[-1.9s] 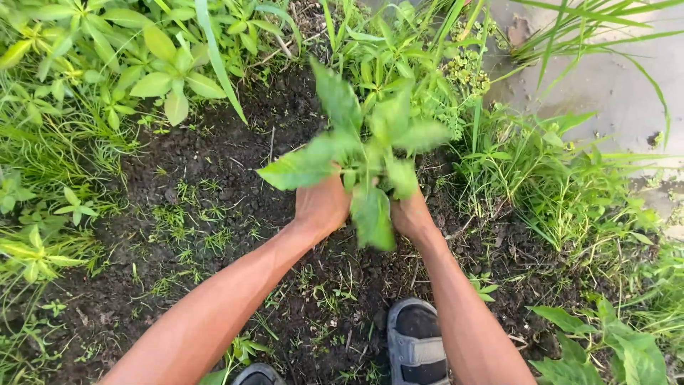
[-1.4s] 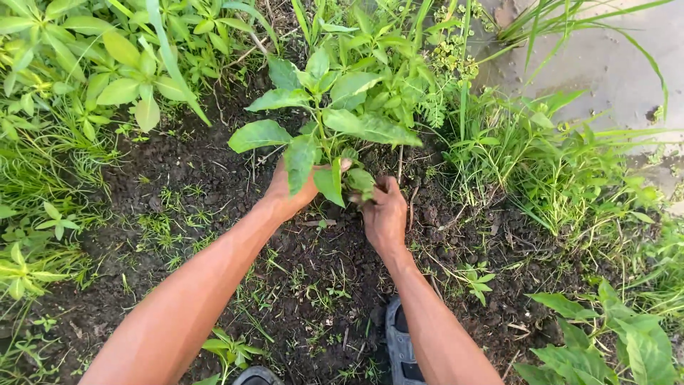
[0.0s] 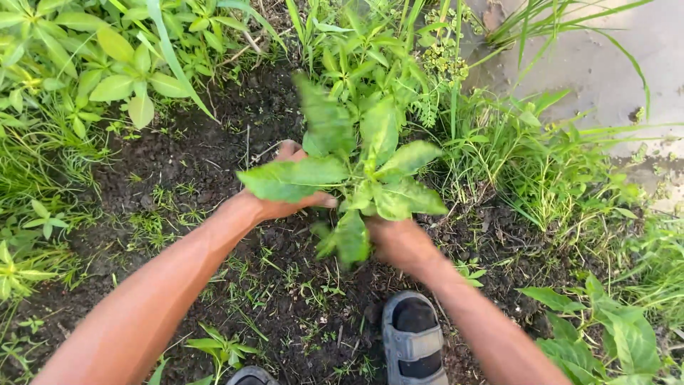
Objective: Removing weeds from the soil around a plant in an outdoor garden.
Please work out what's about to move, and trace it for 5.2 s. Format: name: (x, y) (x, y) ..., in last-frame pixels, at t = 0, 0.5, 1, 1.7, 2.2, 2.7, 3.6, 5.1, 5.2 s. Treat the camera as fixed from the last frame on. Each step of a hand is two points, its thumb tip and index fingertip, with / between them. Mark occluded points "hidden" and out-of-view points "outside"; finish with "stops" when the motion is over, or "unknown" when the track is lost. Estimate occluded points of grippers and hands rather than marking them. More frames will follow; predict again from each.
bushy narrow-leaved weed clump: (361, 62) (361, 62) (361, 62) (361, 62) (361, 62) (361, 62) (369, 112) (332, 150) (359, 144)
left hand: (328, 205)/(331, 175) (382, 278)/(372, 237) (326, 243)/(332, 217) (325, 217)/(325, 207) (343, 243)/(344, 210) (340, 250)/(339, 215) (336, 252)/(341, 224) (349, 273)/(352, 236) (350, 271)/(353, 234)
right hand: (378, 244)/(367, 229) (408, 242)/(391, 231) (401, 266)/(400, 239) (388, 210)/(384, 193) (363, 165)/(376, 147) (332, 183)/(331, 167) (345, 167)/(366, 152) (373, 191)/(365, 172) (386, 187)/(386, 173)

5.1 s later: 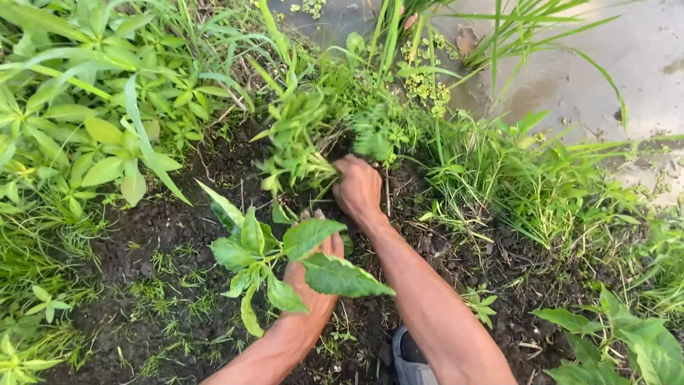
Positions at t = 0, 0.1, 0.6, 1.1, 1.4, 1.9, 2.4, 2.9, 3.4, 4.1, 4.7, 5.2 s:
bushy narrow-leaved weed clump: (299, 144) (326, 135) (506, 137) hidden hidden hidden hidden hidden hidden hidden hidden hidden
feathery fern-like weed: (376, 134) (376, 134) (376, 134) (389, 142) (460, 163) (446, 139) (433, 134) (453, 121) (486, 144) hidden hidden hidden
left hand: (333, 263)/(331, 226) (333, 260)/(331, 225) (324, 261)/(327, 230) (352, 273)/(355, 239) (335, 255)/(342, 227) (353, 261)/(358, 228) (363, 264)/(361, 232) (371, 273)/(369, 239) (366, 269)/(375, 254) (336, 282)/(341, 253) (349, 287)/(344, 256) (356, 290)/(351, 266)
right hand: (345, 179)/(335, 162) (357, 174)/(355, 160) (476, 167)/(521, 158) (401, 161)/(395, 149) (437, 186)/(435, 168) (423, 154)/(430, 148) (419, 156)/(437, 144) (416, 143)/(446, 127) (443, 154)/(447, 151) (425, 184)/(440, 159) (342, 187)/(384, 140) (366, 154)/(368, 150)

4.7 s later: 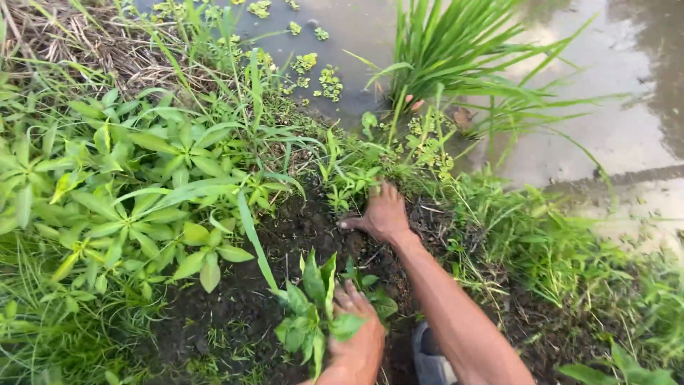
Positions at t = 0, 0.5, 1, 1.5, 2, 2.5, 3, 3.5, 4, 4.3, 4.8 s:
small leafy weed with grass blades: (347, 180) (352, 161) (293, 163) (449, 156) hidden hidden hidden hidden hidden hidden hidden
handful of grassy weeds: hidden hidden hidden (379, 148) (358, 174) (325, 146) (475, 144) (468, 189) stops
left hand: (364, 319)/(356, 289) (372, 320)/(364, 297) (377, 325)/(367, 300) (373, 332)/(368, 298) (366, 319)/(359, 295) (367, 323)/(359, 296) (383, 307)/(375, 273) (385, 309)/(342, 310) (265, 356)/(241, 342) (215, 377)/(201, 340) (211, 340)/(195, 312)
right hand: (344, 224)/(375, 174) (361, 189)/(364, 184) (323, 185)/(316, 168) (421, 188)/(429, 180) (385, 183)/(382, 181) (355, 161)/(355, 166) (450, 167)/(457, 168) (386, 206)/(379, 191) (360, 203)/(360, 189) (351, 198)/(335, 185) (284, 272)/(290, 256)

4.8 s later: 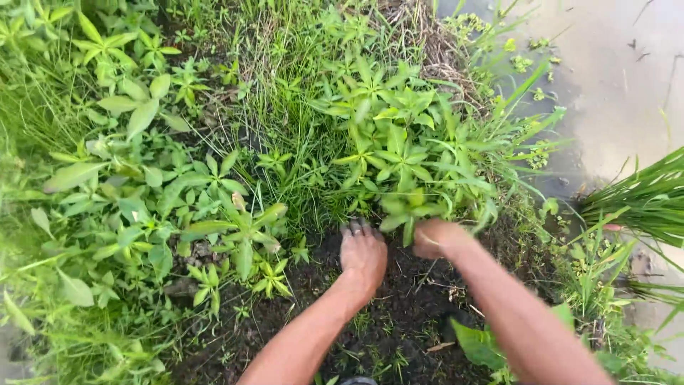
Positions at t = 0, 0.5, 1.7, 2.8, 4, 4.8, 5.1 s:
bunch of yellow-green leafy weeds: (244, 230) (244, 230) (244, 230) (224, 220) (249, 196) (256, 195) (285, 204)
left hand: (372, 252)/(369, 227) (316, 316)/(319, 290) (260, 340)/(226, 299) (265, 339)/(234, 298) (268, 335)/(238, 291) (262, 335)/(236, 292) (263, 302)/(248, 286)
right hand: (421, 246)/(429, 239) (323, 264)/(325, 228) (311, 241)/(305, 231) (262, 252)/(269, 207) (281, 232)/(275, 219) (295, 228)/(289, 212) (318, 224)/(314, 226)

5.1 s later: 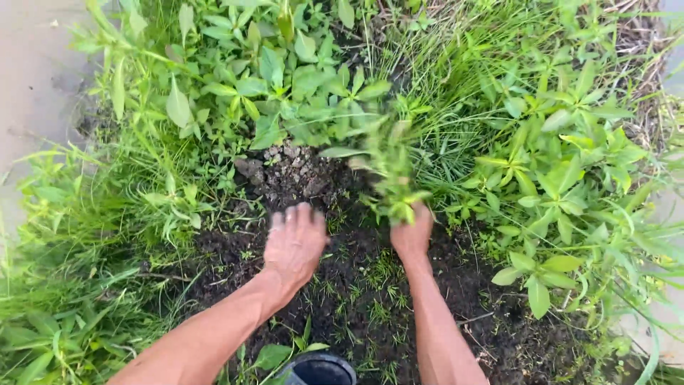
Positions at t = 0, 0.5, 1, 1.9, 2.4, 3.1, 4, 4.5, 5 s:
bunch of yellow-green leafy weeds: (390, 171) (351, 184) (115, 215) (45, 199) stops
tall long-stemmed weed: (139, 64) (139, 64) (139, 64) (139, 64) (139, 64) (139, 64) (159, 54) (106, 69) (201, 32)
left hand: (315, 241)/(309, 218) (299, 227)/(306, 224) (212, 291)/(214, 285) (149, 242)/(149, 236) (190, 231)/(213, 189) (197, 207)/(186, 209) (251, 104)/(223, 88) (184, 93)/(199, 103) (212, 104)/(202, 93)
right hand: (395, 208)/(391, 207) (332, 222)/(341, 200) (202, 238)/(214, 210) (224, 233)/(220, 185) (238, 244)/(225, 227) (349, 249)/(348, 229) (276, 207)/(272, 196) (293, 205)/(290, 192) (275, 207)/(273, 194)

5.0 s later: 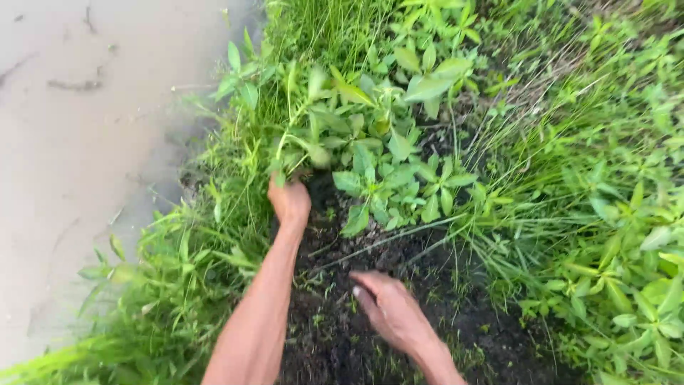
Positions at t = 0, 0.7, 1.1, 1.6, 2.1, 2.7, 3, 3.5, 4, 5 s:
tall long-stemmed weed: (299, 123) (189, 188) stops
tuft of fine grass: hidden (276, 129) (276, 129) (276, 129) (276, 129) (276, 129) (270, 104) (251, 129) (251, 129) hidden
tall weed with broad pale leaves: (390, 98) (390, 98) (390, 98) (390, 98) (390, 98) (390, 98) (390, 98) (376, 106) (358, 79) (261, 87)
left hand: (298, 179)/(289, 168) (336, 223)/(332, 200) (302, 210)/(297, 186) (315, 172)/(318, 164) (336, 134)/(331, 129) (327, 143)/(294, 123) (284, 135)/(271, 126) (359, 155)/(350, 124) (361, 135)/(352, 123) (276, 115)/(246, 125)
right hand: (361, 293)/(357, 276) (352, 307)/(349, 288) (357, 302)/(353, 285) (381, 293)/(377, 276) (378, 303)/(375, 287) (388, 311)/(384, 293) (407, 312)/(403, 295) (419, 304)/(415, 288) (413, 297)/(412, 281) (419, 302)/(417, 288)

